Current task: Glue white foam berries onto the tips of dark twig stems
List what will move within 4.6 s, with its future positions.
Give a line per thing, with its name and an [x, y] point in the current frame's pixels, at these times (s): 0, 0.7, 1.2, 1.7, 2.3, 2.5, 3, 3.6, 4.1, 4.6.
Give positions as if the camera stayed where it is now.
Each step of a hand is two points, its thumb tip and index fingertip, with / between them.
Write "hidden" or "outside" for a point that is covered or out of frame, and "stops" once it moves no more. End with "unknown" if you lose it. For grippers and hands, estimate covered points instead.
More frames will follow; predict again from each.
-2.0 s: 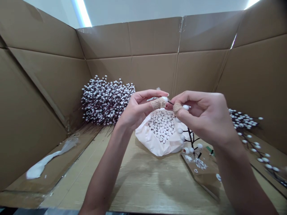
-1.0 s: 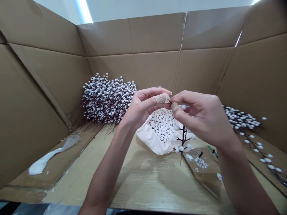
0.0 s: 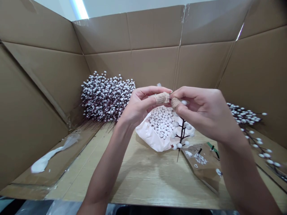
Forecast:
dark twig stem with white berries: [183, 130] [184, 130] [148, 117] [126, 115] [116, 77] hidden hidden hidden hidden hidden
left hand: [168, 97]/[169, 94] [170, 99]/[170, 94] [123, 75]/[126, 72] [85, 78]/[83, 82] [55, 91]/[52, 91] [80, 110]/[78, 108] [96, 122]/[97, 121] [93, 120]/[95, 114] [114, 117]/[114, 118] [161, 128]/[163, 121]
right hand: [176, 108]/[174, 113] [173, 106]/[172, 111] [168, 113]/[154, 108] [129, 137]/[135, 139] [112, 82]/[114, 84] unknown

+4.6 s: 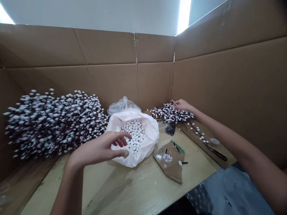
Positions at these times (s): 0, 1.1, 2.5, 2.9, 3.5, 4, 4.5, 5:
dark twig stem with berries and bare tips: hidden hidden hidden hidden hidden [161, 119] [166, 112] [157, 103]
left hand: [128, 151]/[131, 140] [133, 154]/[136, 144] [138, 155]/[140, 145] [139, 155]/[140, 145] [141, 155]/[141, 145] [138, 156]/[140, 146] [134, 155]/[132, 158] [131, 157]/[133, 159]
right hand: [171, 105]/[173, 107] [169, 115]/[171, 115] [171, 112]/[172, 112] [171, 116]/[173, 115] [168, 127]/[170, 128] [162, 122]/[163, 122] [168, 117]/[169, 119] [163, 111]/[162, 110]

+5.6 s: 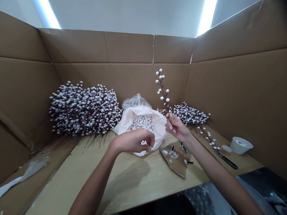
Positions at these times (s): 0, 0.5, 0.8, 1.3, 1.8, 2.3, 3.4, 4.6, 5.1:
dark twig stem with berries and bare tips: [164, 94] [148, 101] [143, 109] [143, 115] [143, 116] [142, 117] [139, 118] stops
left hand: [147, 149]/[150, 150] [144, 161]/[144, 161] [147, 167]/[146, 164] [151, 157]/[152, 154] [149, 149]/[151, 151] [148, 146]/[149, 151] stops
right hand: [170, 118]/[167, 118] [152, 125]/[151, 125] [148, 133]/[147, 134] [146, 137]/[146, 139] [144, 138]/[145, 141] [144, 140]/[142, 142] stops

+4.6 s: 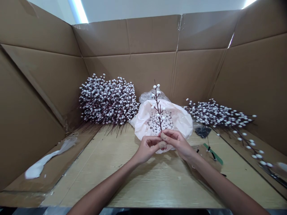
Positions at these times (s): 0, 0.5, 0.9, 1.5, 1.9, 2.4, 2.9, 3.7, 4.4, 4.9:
dark twig stem with berries and bare tips: [158, 110] [158, 110] [158, 110] [159, 109] [160, 111] [166, 115] [166, 114] [167, 114] [173, 119] [178, 119]
short black glue applicator stick: [224, 175] [224, 175] [224, 175] [224, 175] [224, 175] [224, 175] [223, 170] [233, 152] [194, 133] [188, 120]
left hand: [167, 145]/[167, 149] [167, 144]/[167, 149] [167, 145]/[167, 149] [167, 144]/[166, 150] [168, 144]/[167, 149] [170, 149]/[170, 149] [169, 150]/[169, 148] [169, 149]/[170, 148] [172, 155]/[175, 155] [174, 159]/[176, 160]
right hand: [162, 135]/[160, 138] [162, 135]/[160, 138] [162, 136]/[160, 139] [161, 136]/[160, 139] [163, 137]/[161, 135] [229, 153]/[225, 151] [223, 172]/[225, 174] [238, 160]/[229, 151] [196, 138]/[195, 133] [193, 124]/[190, 120]

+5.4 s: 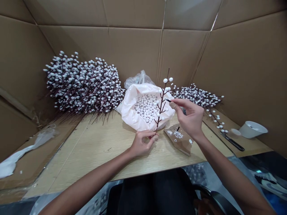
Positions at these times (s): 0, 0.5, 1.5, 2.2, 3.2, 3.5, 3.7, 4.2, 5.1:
dark twig stem with berries and bare tips: [161, 103] [162, 102] [161, 103] [162, 103] [182, 90] [173, 89] [165, 89] [132, 91] [87, 80]
short black glue applicator stick: [169, 101] [171, 101] [195, 141] [193, 143] stops
left hand: [158, 137]/[160, 138] [158, 137]/[160, 138] [158, 136]/[160, 136] [159, 139]/[161, 143] [128, 146]/[132, 138] [124, 142]/[131, 136] [117, 123]/[121, 120] [134, 82]/[132, 74] [86, 71]/[80, 63]
right hand: [173, 105]/[170, 102] [175, 105]/[173, 102] [197, 141]/[196, 142] [158, 132]/[157, 130] [163, 131]/[165, 128] [157, 133]/[159, 130] [151, 129]/[153, 131] [128, 123]/[134, 127] unknown

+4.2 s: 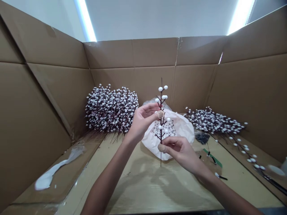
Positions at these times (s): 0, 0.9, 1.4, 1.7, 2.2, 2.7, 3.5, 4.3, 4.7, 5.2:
dark twig stem with berries and bare tips: [161, 119] [126, 108] [122, 107] [123, 107] [137, 105] [169, 112] [173, 110] stops
white foam berry: hidden hidden hidden hidden [153, 97] [184, 104] [180, 106] [179, 107] [177, 107] [177, 109]
left hand: [165, 114]/[163, 107] [128, 103]/[122, 97] [124, 103]/[120, 99] [125, 103]/[119, 98] [140, 109]/[132, 99] [175, 118]/[161, 103] [182, 116]/[167, 104] [184, 115]/[163, 106] stops

